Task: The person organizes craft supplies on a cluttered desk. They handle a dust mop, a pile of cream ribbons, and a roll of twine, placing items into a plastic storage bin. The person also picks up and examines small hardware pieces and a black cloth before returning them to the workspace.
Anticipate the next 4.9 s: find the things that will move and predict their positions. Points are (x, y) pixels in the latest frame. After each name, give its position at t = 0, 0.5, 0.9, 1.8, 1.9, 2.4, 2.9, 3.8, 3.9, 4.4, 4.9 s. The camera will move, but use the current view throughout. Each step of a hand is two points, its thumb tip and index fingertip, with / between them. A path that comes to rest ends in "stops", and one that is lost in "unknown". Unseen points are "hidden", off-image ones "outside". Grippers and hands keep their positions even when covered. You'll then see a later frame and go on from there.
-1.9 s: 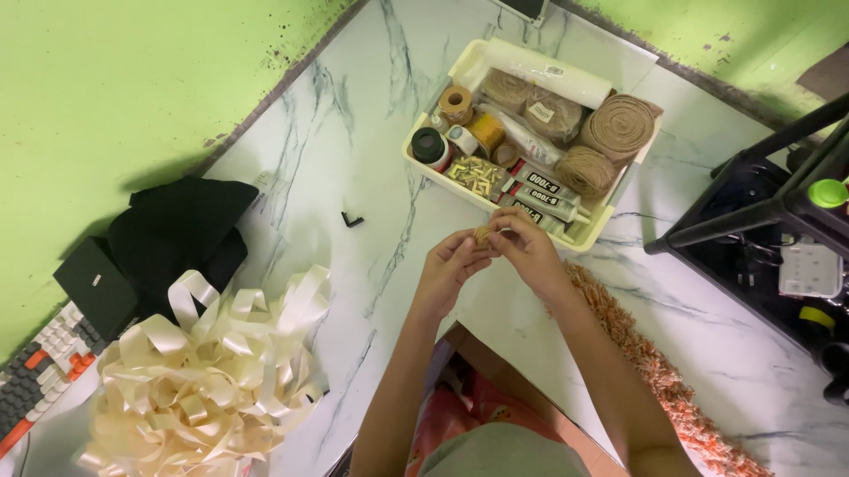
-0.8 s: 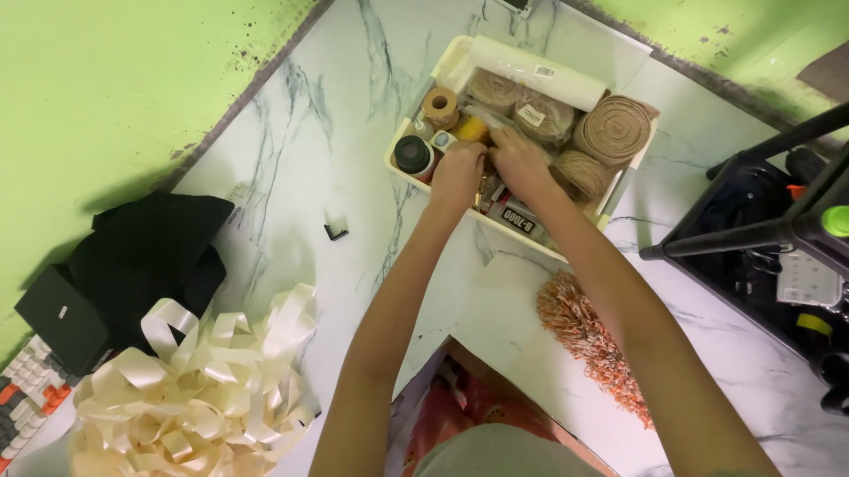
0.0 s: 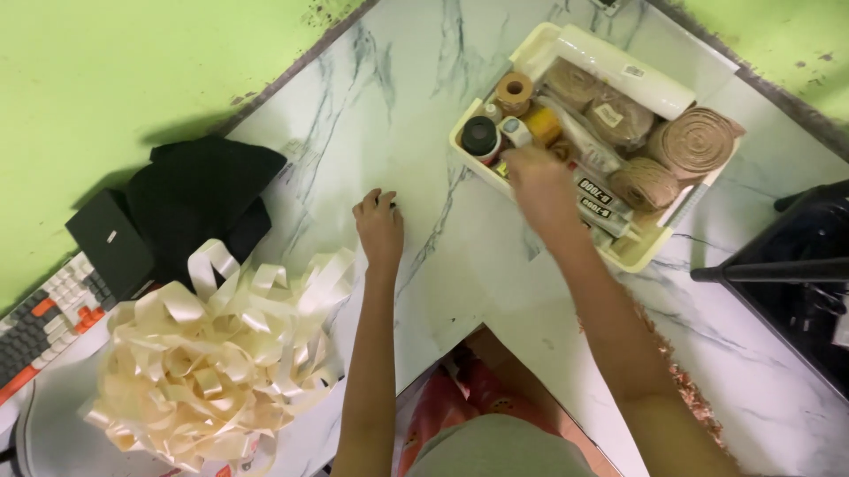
small dark strip: (390, 204) (458, 213) (569, 162) (563, 159) (565, 160) (565, 157) (563, 152) hidden hidden hidden hidden
large tangle of cream ribbon: (259, 331) (259, 331) (259, 331) (259, 331) (259, 331) (259, 331) (259, 331) (259, 331) (259, 331) (236, 316) (339, 196)
smaller tangle of cream ribbon: (162, 384) (162, 384) (162, 384) (162, 384) (162, 384) (162, 384) (162, 384) (162, 384) (162, 384) (162, 384) (165, 350)
left hand: (396, 211)/(395, 195) (450, 213)/(451, 204) (514, 191)/(519, 182) (545, 165)/(538, 164) (547, 162)/(546, 156) (553, 168)/(564, 131) (545, 162)/(560, 129) (229, 350)/(174, 348) (222, 368)/(136, 383) (264, 341)/(222, 327) (220, 337)/(141, 346)
right hand: (513, 164)/(506, 158) (452, 229)/(448, 198) (559, 173)/(568, 151) (563, 168)/(566, 149) (568, 167)/(566, 147) (572, 158)/(566, 147) (577, 163)/(571, 153) (266, 354)/(232, 293) (243, 378)/(211, 305) (243, 340)/(226, 296) (345, 197)/(335, 178)

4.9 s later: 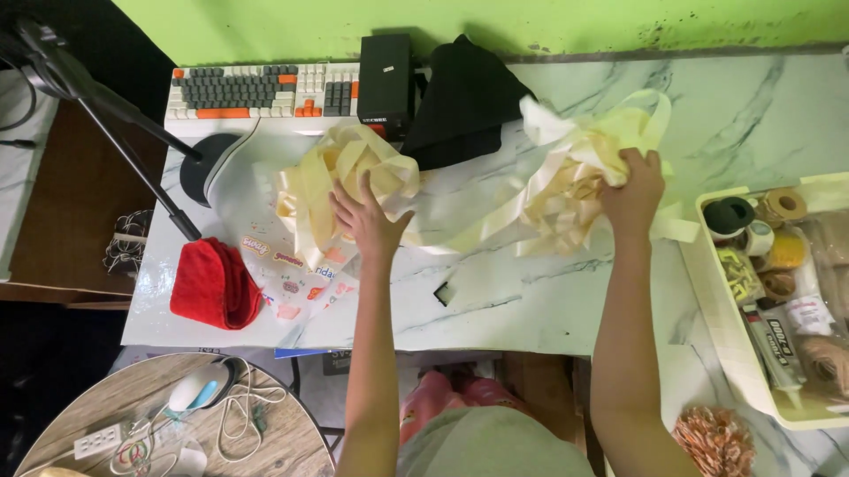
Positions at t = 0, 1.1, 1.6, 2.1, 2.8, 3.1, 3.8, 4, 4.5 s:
large tangle of cream ribbon: (590, 172) (562, 183) stops
black cloth: (462, 103) (443, 68) (438, 47) (444, 50) (454, 70) stops
clear packet with brown strip: hidden hidden (448, 121) (455, 128) (449, 174) (453, 175) (593, 212) (642, 242) (770, 326)
small clear bottle with gold cap: hidden hidden hidden (419, 148) (426, 139) (429, 135) (535, 177) (596, 193) (780, 260)
small clear jar of metal pieces: hidden hidden hidden hidden hidden hidden (625, 250) (672, 298) hidden
left hand: (411, 210)/(366, 171) (407, 69)/(403, 28) (399, 40)/(386, 5) (437, 74)/(419, 30) (423, 171)/(424, 156) (430, 144)/(427, 131) (562, 177)/(562, 174) (621, 196)/(621, 192) (789, 272)/(793, 266)
right hand: (607, 176)/(620, 155) (443, 175)/(441, 142) (438, 150)/(440, 120) (457, 151)/(442, 141) (460, 182)/(452, 163) (463, 170)/(461, 165) (601, 225)/(614, 208) (681, 285)/(676, 275) (776, 361)/(769, 352)

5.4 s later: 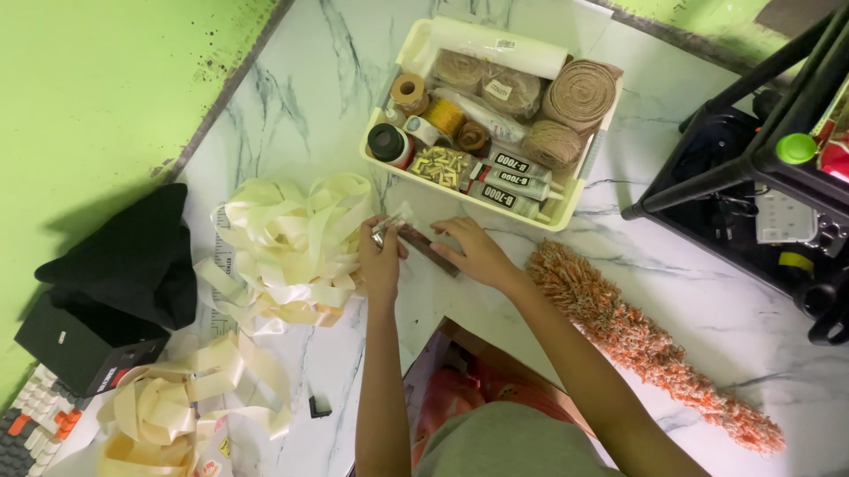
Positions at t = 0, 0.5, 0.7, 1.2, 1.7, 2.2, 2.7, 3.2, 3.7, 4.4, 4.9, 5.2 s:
clear packet with brown strip: (427, 248) (513, 210) (560, 176) (559, 169) (554, 161) (549, 153) (544, 145) (534, 152) (562, 155) (526, 189) (518, 205) hidden
small clear bottle with gold cap: (379, 235) (427, 231) (427, 233) (427, 240) (427, 248) (427, 248) (427, 248) (427, 248) (427, 248) (427, 248) (427, 248) hidden
B-7000 glue tube: (513, 180) (513, 180) (513, 180) (498, 167) (481, 151) (516, 192) (522, 201) (524, 207) (487, 157) (484, 155) (503, 165) (519, 180)
B-7000 glue tube: (512, 163) (512, 163) (512, 163) (512, 163) (512, 163) (512, 163) (512, 163) (512, 163) (506, 175) (502, 173) (518, 179) (529, 181)
left hand: (394, 227)/(389, 219) (435, 238)/(425, 213) (472, 209)/(470, 200) (513, 203)/(533, 180) (481, 165)/(486, 132) (503, 203)/(517, 183) (512, 210)/(525, 196) (506, 204)/(522, 199) (497, 185)/(511, 159) (493, 185)/(505, 155) (503, 191)/(516, 166) (516, 200)/(527, 182)
right hand: (434, 246)/(434, 229) (522, 213)/(514, 190) (568, 191)/(568, 161) (592, 176)/(569, 163) (523, 172)/(510, 163) (536, 183)/(536, 166) (563, 144)/(568, 133) (528, 174)/(534, 155) (555, 155)/(576, 138) (521, 188)/(527, 181) (533, 212)/(530, 179) (536, 208)/(540, 192)

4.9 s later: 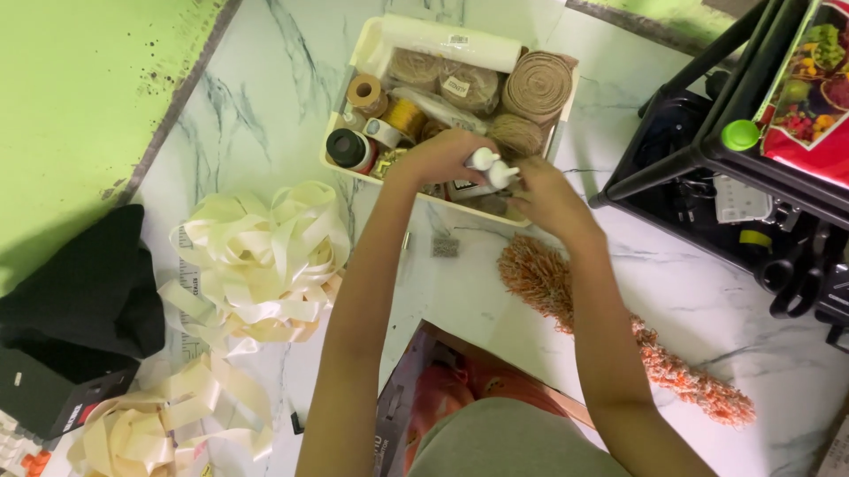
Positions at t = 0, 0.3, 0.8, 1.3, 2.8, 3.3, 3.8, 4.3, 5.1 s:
small clear bottle with gold cap: (403, 252) hidden hidden hidden (417, 145) (482, 142) (469, 126) (427, 130) (428, 127)
small clear jar of metal pieces: (446, 245) (446, 245) (446, 245) (450, 246) (436, 149) (447, 141) (454, 159) stops
B-7000 glue tube: (480, 160) (498, 174) (512, 182) (495, 197) stops
left hand: (482, 188)/(494, 161) (496, 196)/(505, 177) (494, 194)/(519, 168) (443, 189)/(444, 177) (428, 157)/(414, 131) (453, 166)/(458, 154) (442, 174)/(442, 174) (428, 178)/(427, 169) (428, 180)/(424, 169)
right hand: (513, 207)/(508, 174) (516, 203)/(519, 187) (516, 214)/(520, 205) (451, 243)/(444, 229) (440, 177)/(429, 141) (477, 151)/(478, 132) (465, 135)/(471, 117) (427, 141)/(424, 123) (427, 138)/(428, 120)

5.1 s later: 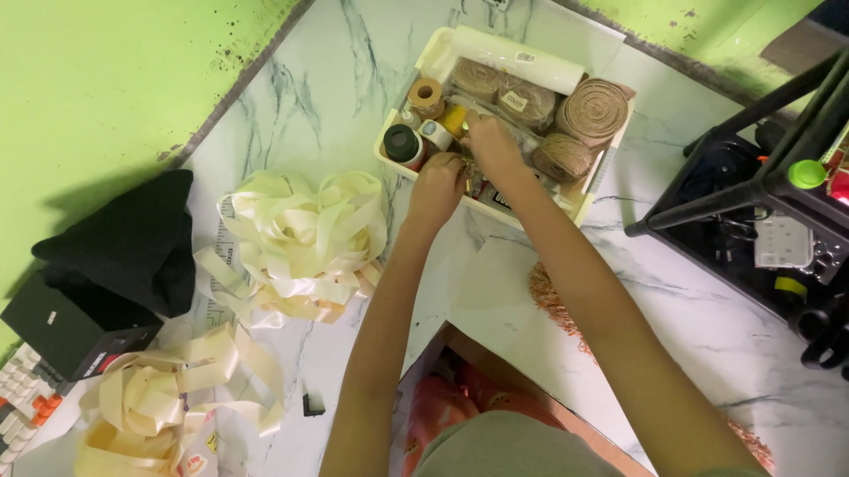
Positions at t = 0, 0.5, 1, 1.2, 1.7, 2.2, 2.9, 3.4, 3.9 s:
large tangle of cream ribbon: (302, 246) (302, 246) (302, 246) (302, 246) (302, 246) (302, 246) (337, 245) (314, 255) (314, 255)
small clear bottle with gold cap: (467, 129) (479, 134) (477, 128) (478, 139) (490, 153) (502, 167) stops
clear plastic ruler: (223, 253) (223, 253) (223, 253) (223, 253) (223, 253) (223, 253) (223, 253) (221, 236) (187, 242)
left hand: (464, 176)/(462, 165) (464, 176)/(464, 165) (466, 176)/(466, 163) (459, 181)/(462, 166) (417, 197)/(417, 182) (279, 252)/(251, 236) (229, 297)/(224, 289) (258, 282)/(230, 277) (182, 261)/(181, 256)
right hand: (466, 138)/(470, 121) (477, 145)/(482, 128) (474, 142)/(481, 113) (472, 157)/(479, 123) (458, 169)/(461, 141) (304, 274)/(282, 249) (337, 265)/(310, 258) (276, 286)/(251, 283) (218, 236)/(208, 237)

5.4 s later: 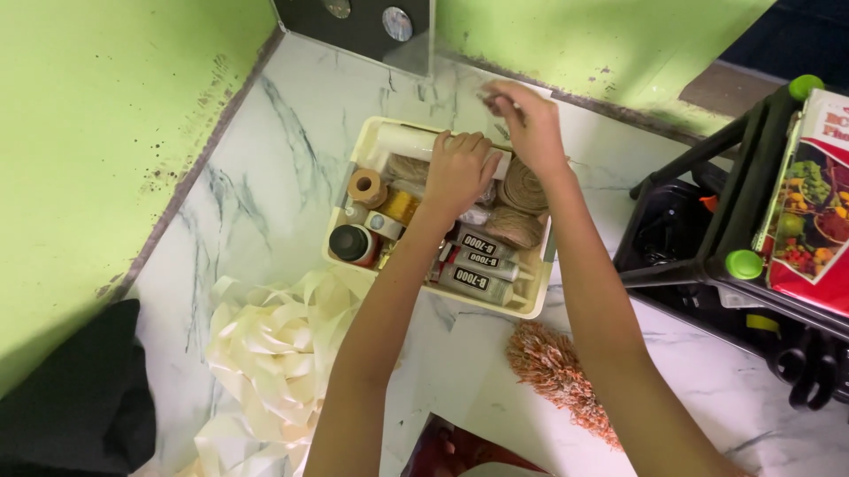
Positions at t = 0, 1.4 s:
clear plastic ruler: (444, 73) (453, 121)
right hand: (495, 100)/(486, 84) (499, 130)/(489, 122)

